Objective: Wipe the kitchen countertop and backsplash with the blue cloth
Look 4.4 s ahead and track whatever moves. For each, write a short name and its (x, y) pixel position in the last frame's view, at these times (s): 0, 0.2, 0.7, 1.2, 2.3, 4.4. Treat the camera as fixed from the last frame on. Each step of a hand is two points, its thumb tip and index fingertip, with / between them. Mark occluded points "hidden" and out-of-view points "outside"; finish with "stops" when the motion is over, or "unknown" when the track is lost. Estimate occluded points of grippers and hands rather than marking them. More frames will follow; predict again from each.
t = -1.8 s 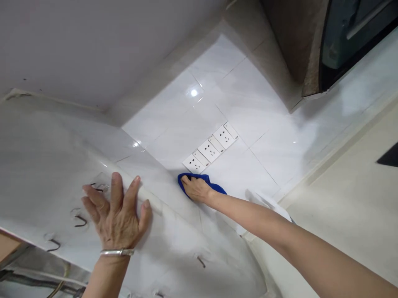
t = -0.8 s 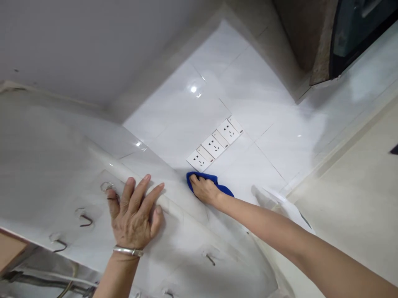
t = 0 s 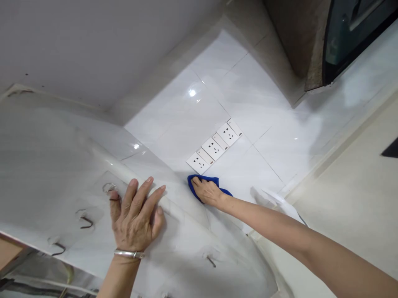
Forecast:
blue cloth: (206, 184) (189, 177) (213, 203) (188, 178) (206, 188) (156, 170)
left hand: (158, 205)/(163, 187) (156, 205)/(161, 187) (155, 204)/(160, 185) (154, 206)/(160, 186) (152, 208)/(160, 188) (151, 207)/(145, 188)
right hand: (201, 188)/(193, 185) (188, 180)/(180, 176) (206, 204)/(200, 201) (185, 183)/(177, 181) (187, 189)/(191, 190) (143, 175)/(132, 158)

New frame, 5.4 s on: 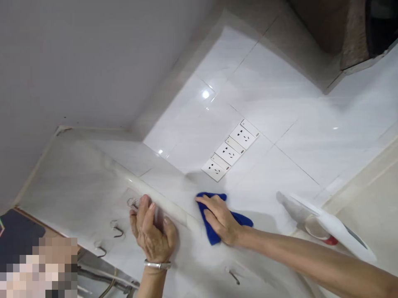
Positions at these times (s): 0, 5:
left hand: (164, 218)/(152, 205) (202, 216)/(165, 194)

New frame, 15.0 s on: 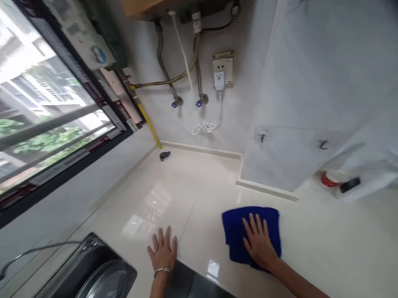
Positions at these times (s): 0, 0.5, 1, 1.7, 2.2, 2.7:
blue cloth: (251, 235) (220, 186) (226, 164) (190, 223) (206, 228) outside
left hand: (173, 237)/(168, 227) (174, 222)/(165, 217) (175, 223)/(167, 217) (171, 223)/(162, 218) outside outside
right hand: (246, 237)/(245, 219) (219, 187)/(220, 174) (222, 166)/(231, 159) (187, 236)/(182, 218) (196, 229)/(196, 213) outside

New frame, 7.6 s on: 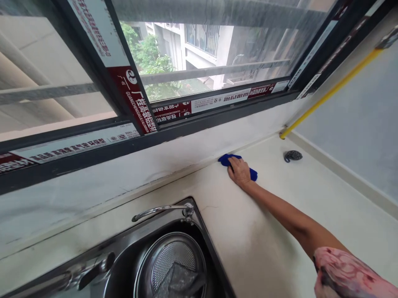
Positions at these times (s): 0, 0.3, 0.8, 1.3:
blue cloth: (236, 165) (194, 179) (166, 194) (230, 211)
right hand: (229, 167)/(228, 159) (190, 185)/(183, 180) (163, 203)/(155, 199) (231, 216)/(222, 206)

